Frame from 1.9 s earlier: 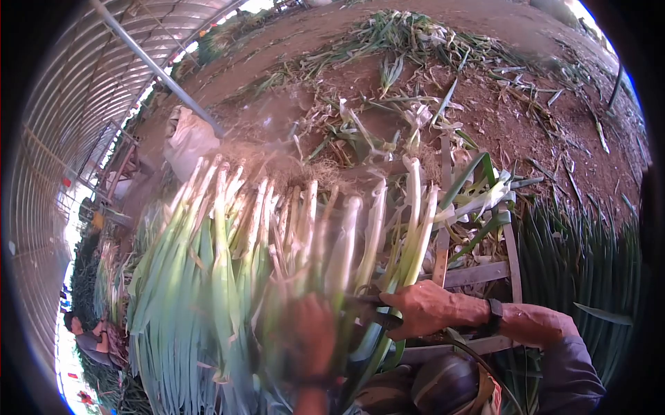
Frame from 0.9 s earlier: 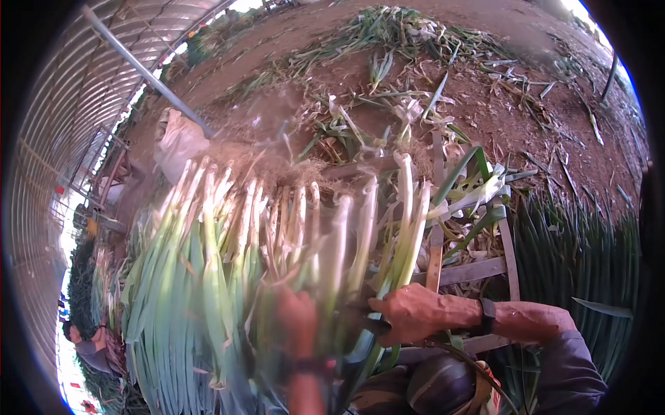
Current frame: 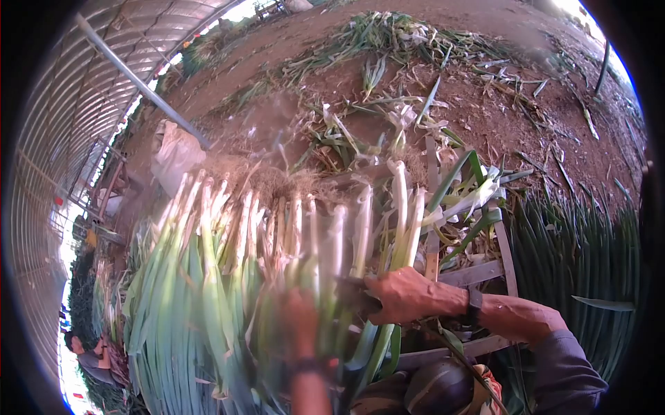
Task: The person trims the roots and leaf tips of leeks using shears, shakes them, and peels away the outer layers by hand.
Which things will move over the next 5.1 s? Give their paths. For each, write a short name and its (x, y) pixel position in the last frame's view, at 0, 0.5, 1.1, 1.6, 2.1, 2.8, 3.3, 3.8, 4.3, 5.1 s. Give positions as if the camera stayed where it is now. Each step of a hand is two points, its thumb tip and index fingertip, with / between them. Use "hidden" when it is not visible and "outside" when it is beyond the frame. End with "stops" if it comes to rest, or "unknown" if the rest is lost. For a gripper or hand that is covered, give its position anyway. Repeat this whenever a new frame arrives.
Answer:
black-handled shears: (355, 290) (350, 265) (353, 273) (338, 323) (335, 288) (345, 266) (353, 280) (371, 298) (366, 324) (357, 292)
slender leek: (314, 274) (315, 273) (315, 274) (347, 280) hidden hidden hidden hidden hidden hidden
long white-stemmed leek: hidden hidden (292, 268) (292, 280) (298, 280) (313, 285) (308, 286) (313, 290) (308, 291) (338, 294)
left hand: (309, 292)/(302, 293) (306, 294)/(296, 281) (323, 293)/(316, 295) (294, 317)/(281, 309) (303, 311)/(288, 305) (319, 324)/(307, 315) (316, 312)/(299, 291) (318, 308)/(303, 300) (295, 307)/(291, 302) (347, 315)/(333, 312)
right hand: (373, 320)/(376, 292) (365, 289)/(369, 268) (372, 300)/(367, 274) (367, 347)/(361, 320) (352, 315)/(356, 290) (363, 295)/(369, 273) (375, 303)/(359, 284) (392, 326)/(390, 299) (392, 350)/(383, 323) (379, 321)/(377, 290)

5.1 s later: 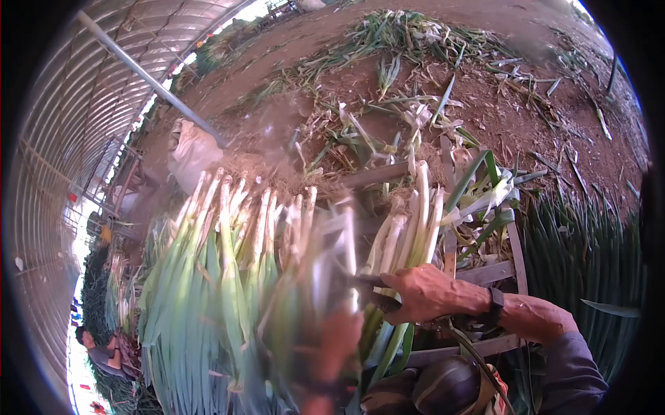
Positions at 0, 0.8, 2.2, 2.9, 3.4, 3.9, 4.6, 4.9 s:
black-handled shears: (370, 288) (345, 312) (350, 271) (355, 269) (350, 273) (363, 286) (343, 323) (347, 293)
slender leek: (301, 259) (294, 266) (301, 260) (313, 264) (314, 281) (341, 275) (337, 284) hidden
thin green leek: hidden hidden hidden hidden hidden (297, 267) (306, 276) (312, 275)
left hand: (360, 312)/(347, 309) (305, 302)/(295, 292) (301, 284)/(297, 279) (319, 296)/(310, 288) (316, 314)/(309, 302) (344, 318)/(333, 305) (309, 313)/(297, 304) (311, 314)/(303, 305)
right hand: (391, 317)/(390, 287) (368, 335)/(361, 310) (364, 292)/(361, 275) (373, 295)/(352, 262) (369, 299)/(354, 274) (381, 317)/(385, 286) (368, 346)/(362, 321) (366, 318)/(370, 297)

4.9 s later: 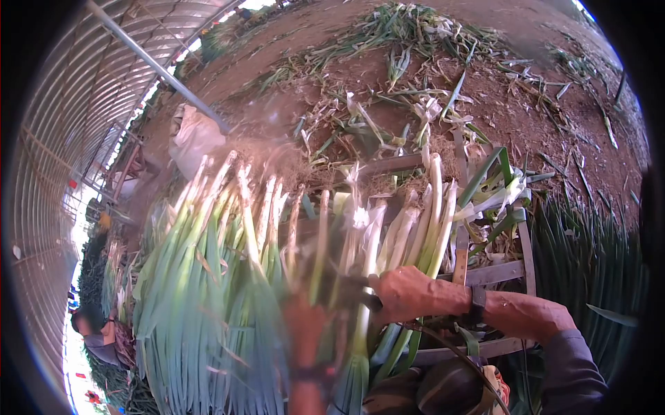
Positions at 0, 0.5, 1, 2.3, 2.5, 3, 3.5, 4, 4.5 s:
black-handled shears: (357, 288) (361, 264) (362, 267) (354, 288) (356, 273) (359, 269) (360, 271) (356, 279) (365, 311)
thin green leek: (318, 268) (323, 268) (326, 285) (333, 279) (333, 279) (333, 279) hidden hidden hidden
thin leek: (291, 259) (291, 259) (291, 259) (311, 264) (312, 265) (319, 270) (320, 278) stops
left hand: (316, 309)/(307, 299) (319, 300)/(312, 288) (325, 319)/(317, 308) (311, 310)/(297, 284) (316, 298)/(305, 279) (319, 293)/(314, 286) (321, 309)/(314, 307) (285, 283)/(269, 271) (302, 317)/(290, 305)
right hand: (377, 316)/(381, 293) (377, 293)/(378, 267) (381, 296)/(365, 263) (374, 315)/(374, 290) (373, 303)/(372, 279) (377, 298)/(375, 277) (377, 297)/(365, 273) (379, 309)/(362, 276) (389, 341)/(389, 309)

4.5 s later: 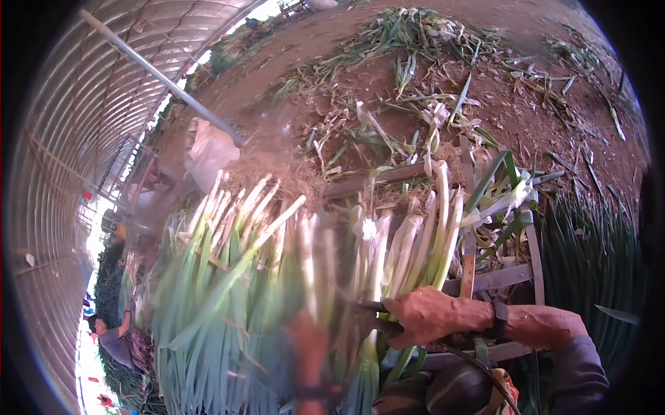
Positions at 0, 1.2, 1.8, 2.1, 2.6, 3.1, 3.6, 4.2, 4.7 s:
black-handled shears: (372, 315) (358, 328) (355, 295) (353, 288) (353, 283) (372, 285) (383, 309) (357, 341) (356, 332)
large leek: (310, 290) (310, 284) (316, 285) (315, 283) (326, 285) (339, 304) (350, 313) (338, 309) (338, 309)
left hand: (315, 323)/(304, 311) (296, 309)/(291, 298) (304, 305)/(300, 287) (325, 299)/(311, 295) (339, 319)/(323, 313) (352, 340)/(340, 332) (363, 343)/(347, 333) (303, 330)/(292, 321) (306, 327)/(299, 323)
right hand: (394, 344)/(396, 314) (382, 353)/(382, 327) (370, 320)/(372, 296) (369, 306)/(369, 292) (371, 302)/(368, 288) (390, 312)/(370, 275) (406, 327)/(399, 313) (381, 367)/(384, 340) (379, 360)/(382, 335)

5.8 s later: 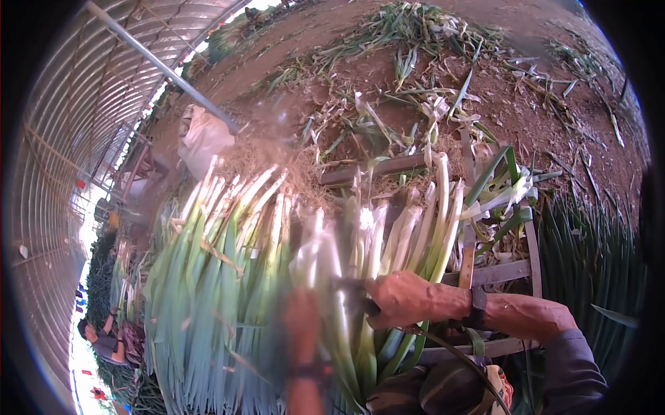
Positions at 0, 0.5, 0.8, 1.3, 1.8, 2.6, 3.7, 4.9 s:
black-handled shears: (355, 293) (356, 272) (375, 297) (404, 285) (394, 310) (499, 283) hidden hidden
pale-stemmed leek: (309, 275) (305, 273) (312, 273) (339, 279) (323, 269) hidden hidden hidden
bunch of peeled leeks: hidden hidden hidden (391, 278) (391, 278) (394, 283) (371, 287) outside
left hand: (312, 299)/(304, 289) (312, 291)/(306, 288) (321, 286)/(302, 278) (361, 291)/(339, 281) (313, 280)/(301, 285) (383, 309)/(340, 291) (358, 344)/(327, 291) outside
right hand: (375, 321)/(347, 283) (374, 301)/(362, 268) (395, 328)/(396, 299) (423, 323)/(425, 282) (415, 344)/(408, 305) (452, 332)/(462, 306) (397, 355)/(382, 305) outside

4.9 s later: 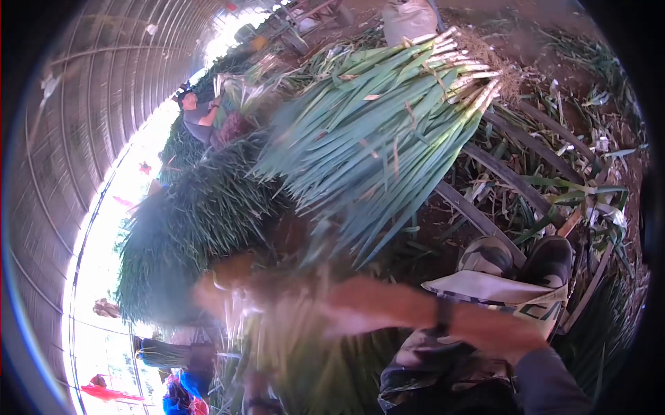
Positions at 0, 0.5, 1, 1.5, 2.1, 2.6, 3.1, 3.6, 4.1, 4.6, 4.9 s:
black-handled shears: hidden hidden (593, 252) (591, 248) (591, 236) stops
handful of unpeeled leeks: hidden hidden hidden hidden (467, 105) (467, 105) (464, 118) (483, 162) (492, 153) (493, 154) (512, 175)
left hand: (276, 369)/(248, 361) (283, 363)/(257, 358) (384, 287)/(374, 268) (424, 149)/(414, 122) (383, 92)/(357, 60) (384, 100)/(381, 76) (435, 170)/(434, 136) (464, 225)/(458, 199) (458, 101)/(450, 76) (482, 135)/(479, 120) (515, 167)/(512, 151)
right hand: (332, 331)/(334, 311) (582, 190)/(588, 163) (575, 284)/(599, 264) (573, 278)/(598, 260) stops

